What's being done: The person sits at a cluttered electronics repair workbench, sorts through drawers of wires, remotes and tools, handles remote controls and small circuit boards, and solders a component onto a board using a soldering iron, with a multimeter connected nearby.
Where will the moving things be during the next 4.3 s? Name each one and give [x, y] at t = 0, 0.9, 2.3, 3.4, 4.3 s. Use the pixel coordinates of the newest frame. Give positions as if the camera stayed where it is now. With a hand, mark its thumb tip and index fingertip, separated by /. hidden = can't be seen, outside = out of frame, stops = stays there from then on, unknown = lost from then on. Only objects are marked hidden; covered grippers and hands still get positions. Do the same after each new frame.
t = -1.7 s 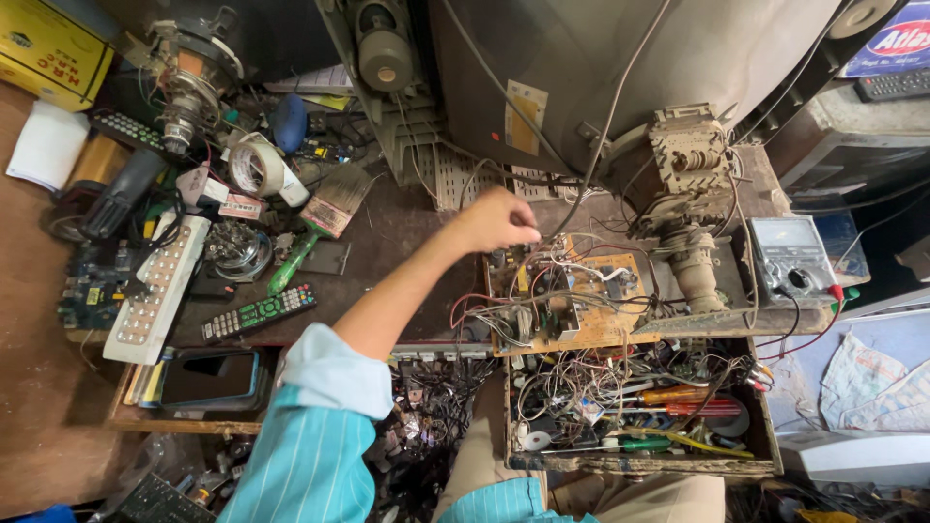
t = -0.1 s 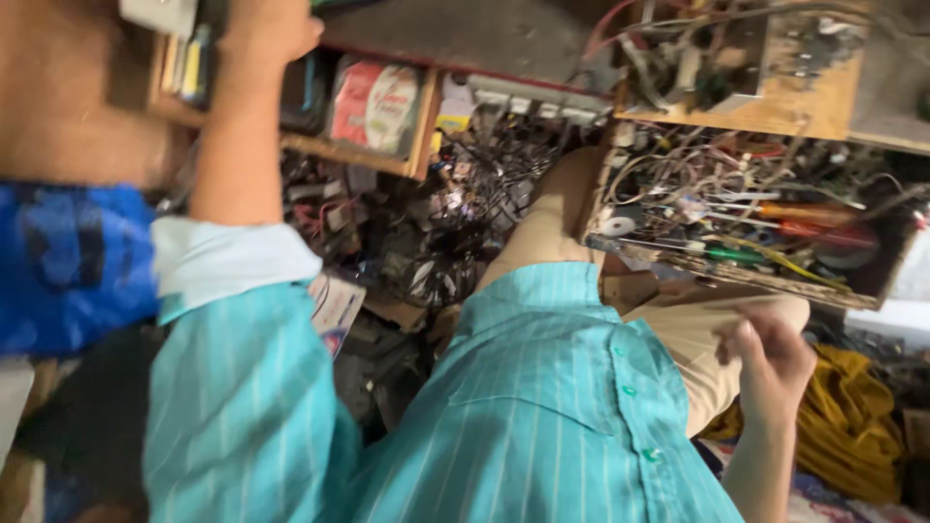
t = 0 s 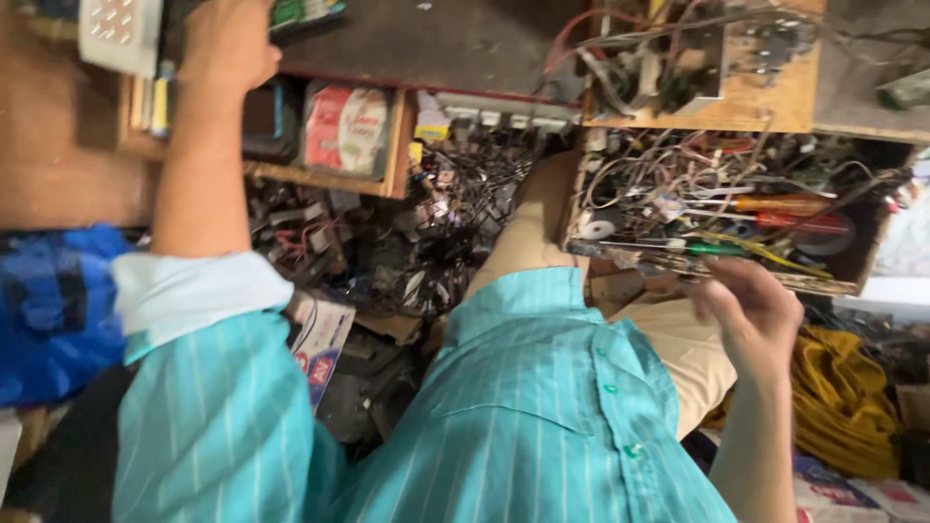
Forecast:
black remote with green buttons: [295, 12] [718, 271] outside outside outside
left hand: [284, 46]/outside [633, 239]/[612, 203] outside/[413, 11] outside/[423, 7] outside/[425, 14]
right hand: [710, 285]/[711, 266] [740, 254]/[708, 245] outside outside outside

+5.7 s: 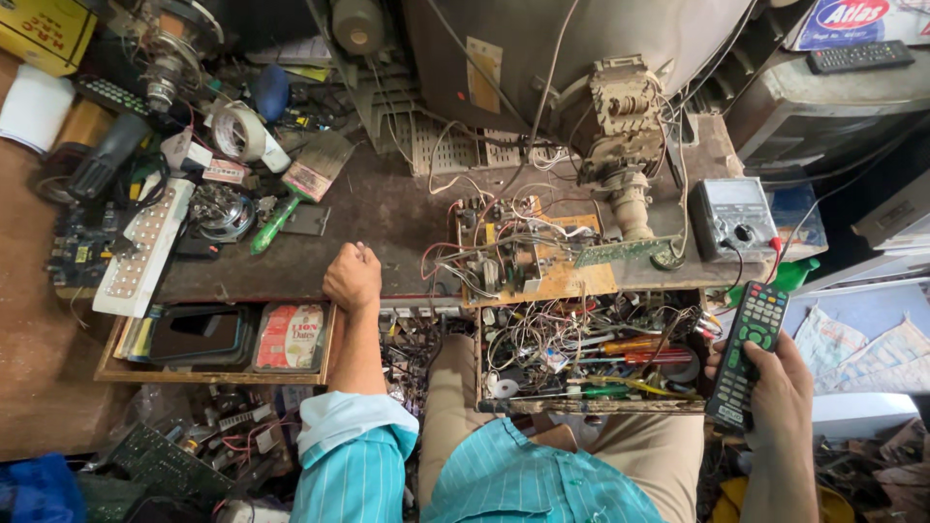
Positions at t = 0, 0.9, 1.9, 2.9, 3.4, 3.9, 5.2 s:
black remote with green buttons: [745, 354] [744, 349] [797, 390] [768, 378] [771, 379] stops
small yellow screwdriver: hidden hidden [426, 304] [431, 279] stops
left hand: [362, 241]/[359, 258] [362, 239]/[360, 257] [455, 292]/[458, 297] [459, 273]/[456, 292] stops
right hand: [753, 346]/[742, 326] [751, 340]/[742, 321] [809, 382]/[793, 376] [776, 369]/[767, 353] stops

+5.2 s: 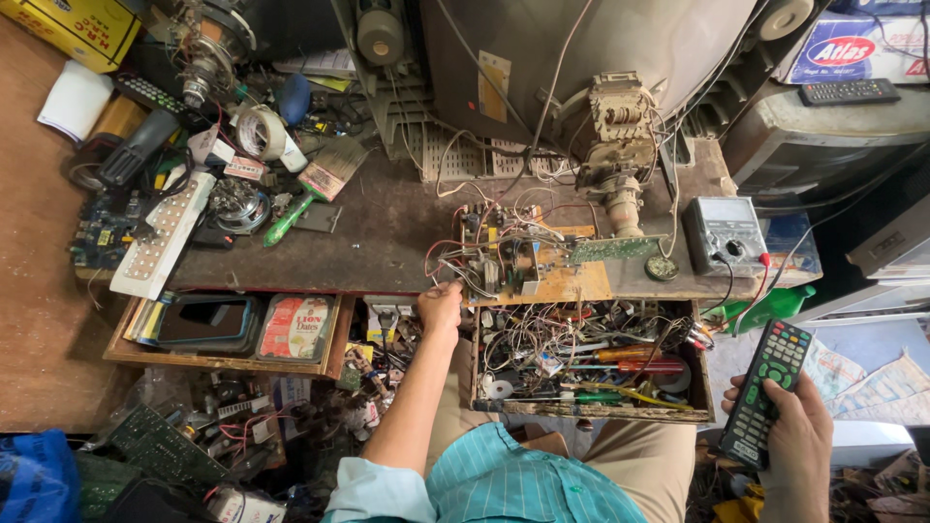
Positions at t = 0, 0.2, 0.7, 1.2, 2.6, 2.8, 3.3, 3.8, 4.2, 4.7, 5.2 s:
black remote with green buttons: [766, 392] [766, 392] [766, 392] [766, 391] [724, 388] [744, 374] [763, 360] [763, 368] [764, 370] [765, 373] [760, 377]
small yellow screwdriver: [434, 285] [434, 285] [435, 285] [435, 285] [352, 267] [355, 261] stops
left hand: [460, 281]/[456, 292] [460, 282]/[455, 293] [460, 281]/[456, 293] [459, 281]/[455, 293] [364, 301]/[337, 277] stops
right hand: [773, 383]/[762, 366] [772, 384]/[761, 368] [773, 384]/[762, 366] [773, 383]/[762, 365] [737, 361]/[723, 365] [759, 346]/[743, 352] [779, 336]/[764, 337] [779, 343]/[762, 345] [781, 345]/[765, 347] stops

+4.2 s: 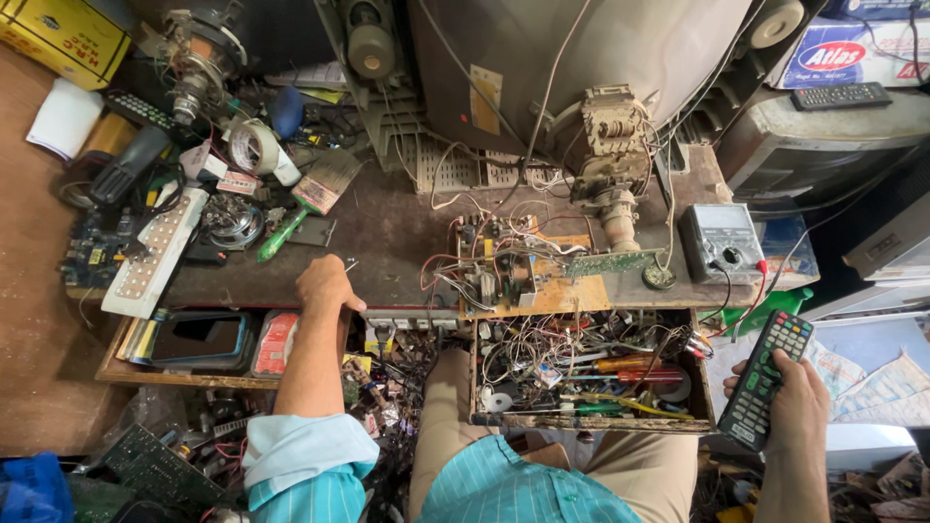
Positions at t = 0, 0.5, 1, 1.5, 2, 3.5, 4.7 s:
black remote with green buttons: [764, 379] [765, 382] [760, 385] [752, 380] [755, 383] [762, 380] [741, 378]
right hand: [781, 354]/[764, 355] [780, 358]/[763, 359] [779, 361]/[762, 361] [771, 356]/[753, 360] [774, 360]/[757, 360] [781, 357]/[763, 357] [722, 373]/[752, 340]

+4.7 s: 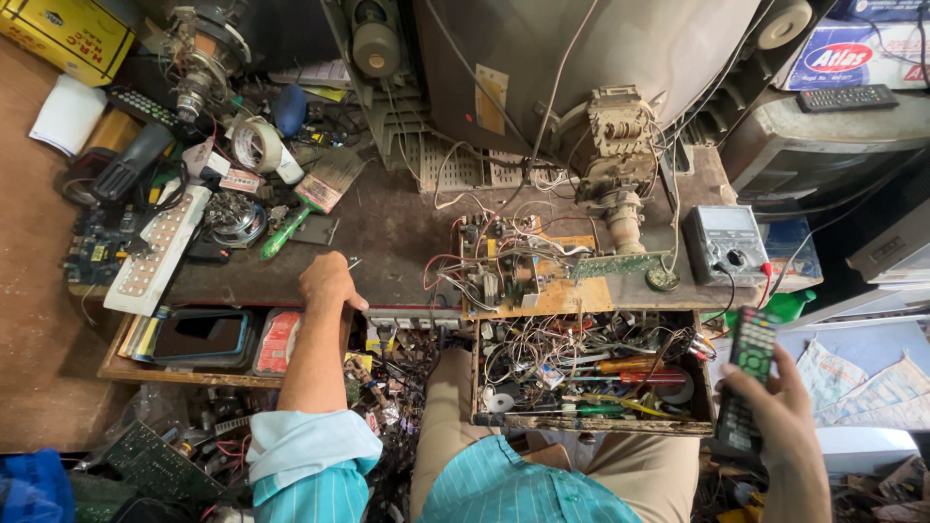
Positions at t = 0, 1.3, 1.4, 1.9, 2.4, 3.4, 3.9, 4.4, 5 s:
black remote with green buttons: [745, 382] [600, 397] [601, 397] [585, 401] [635, 417] stops
AV socket block with RCA plugs and cable: [700, 349] [700, 349] [700, 349] [700, 349] [700, 358] [698, 376] [684, 371] [676, 372] [684, 377]
left hand: [361, 306]/[337, 280] [351, 261]/[361, 250] [352, 263]/[363, 251] [355, 266]/[360, 251] [372, 302]/[361, 283] [566, 384]/[565, 360] [665, 372]/[667, 357] [671, 373]/[676, 355] [675, 379]/[681, 361]
right hand: [725, 376]/[756, 343] [607, 410]/[577, 376] [608, 413]/[580, 374] [602, 407]/[581, 379] [639, 427]/[625, 382] [699, 396]/[710, 378] [686, 385]/[693, 368] stops

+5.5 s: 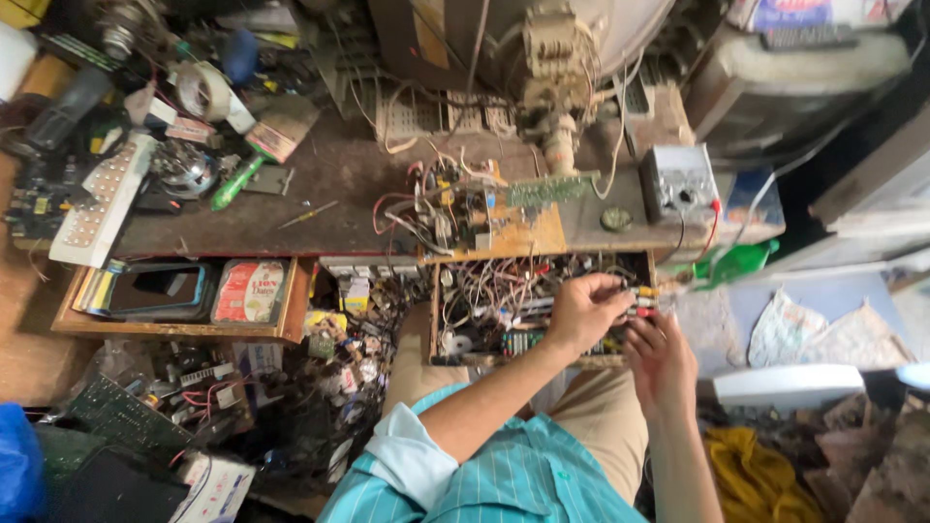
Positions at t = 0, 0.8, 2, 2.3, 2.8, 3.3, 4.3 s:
AV socket block with RCA plugs and cable: [638, 302] [645, 277] [636, 278] [634, 278] [636, 280] [633, 279] [636, 262]
left hand: [632, 294]/[629, 287] [629, 290]/[641, 268] [630, 302]/[631, 291] [632, 308]/[632, 295] [633, 292]/[633, 283] [626, 291]/[629, 280] [637, 280]/[640, 270]
right hand: [676, 324]/[659, 320] [668, 270]/[663, 280] [658, 269]/[650, 277] [657, 271]/[648, 274] [655, 269]/[645, 274] [653, 268]/[645, 271] [655, 252]/[643, 257]

